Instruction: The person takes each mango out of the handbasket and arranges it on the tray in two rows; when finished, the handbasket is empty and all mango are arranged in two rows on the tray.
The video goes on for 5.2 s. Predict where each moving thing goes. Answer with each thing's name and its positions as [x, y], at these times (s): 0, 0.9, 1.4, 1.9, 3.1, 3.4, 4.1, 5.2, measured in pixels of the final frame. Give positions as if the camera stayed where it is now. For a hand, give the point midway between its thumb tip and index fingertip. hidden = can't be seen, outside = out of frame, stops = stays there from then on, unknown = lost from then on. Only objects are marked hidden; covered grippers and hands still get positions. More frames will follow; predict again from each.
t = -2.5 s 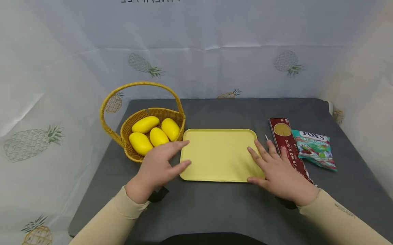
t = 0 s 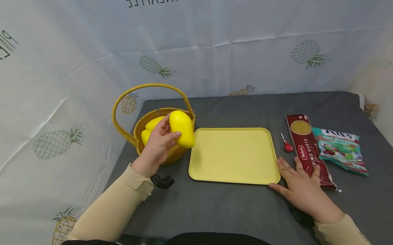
yellow mango: [182, 129] [249, 137] [262, 141] [263, 139] [260, 137] stops
left hand: [176, 122] [248, 129] [262, 131] [262, 130] [201, 112] [175, 106] [166, 114] [177, 122]

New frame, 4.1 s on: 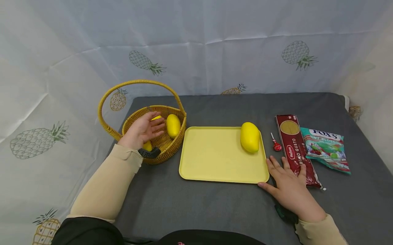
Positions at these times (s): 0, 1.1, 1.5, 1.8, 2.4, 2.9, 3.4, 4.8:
yellow mango: [173, 126] [174, 126] [174, 126] [172, 122] [168, 117] [197, 132] [206, 137] [203, 137]
left hand: [156, 112] [168, 121] [169, 121] [165, 117] [162, 113] [192, 128] [202, 134] [196, 132]

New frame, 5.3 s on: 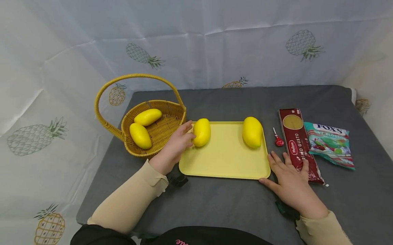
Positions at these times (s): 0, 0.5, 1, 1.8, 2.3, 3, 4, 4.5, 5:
yellow mango: [140, 135] [140, 135] [140, 135] [140, 135] [144, 133] [149, 129] [157, 126] [154, 121] [170, 130]
left hand: [193, 128] [170, 121] [130, 119] [119, 126] [130, 123] [141, 123] [146, 121] [141, 113] [158, 125]

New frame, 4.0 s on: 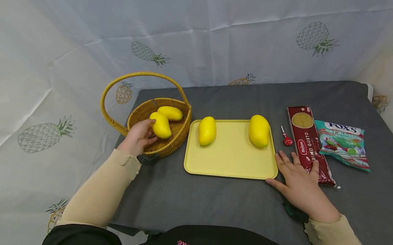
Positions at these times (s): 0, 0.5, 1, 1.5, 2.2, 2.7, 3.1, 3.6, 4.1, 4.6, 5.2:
yellow mango: [160, 125] [157, 120] [172, 129] [210, 145] [229, 152] [231, 157] stops
left hand: [151, 119] [146, 112] [162, 124] [203, 137] [225, 144] [227, 148] [227, 148] [223, 146] [209, 134] [162, 108] [145, 116]

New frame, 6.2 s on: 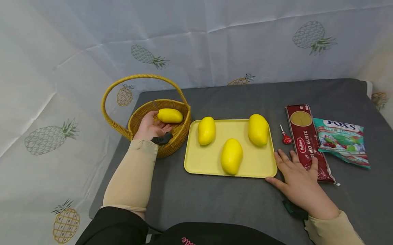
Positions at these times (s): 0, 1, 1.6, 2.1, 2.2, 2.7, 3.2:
yellow mango: [170, 116] [172, 114] [166, 110] [160, 115] [161, 117] [180, 139] [189, 151]
left hand: [160, 116] [163, 111] [155, 104] [149, 107] [151, 110] [172, 131] [185, 146]

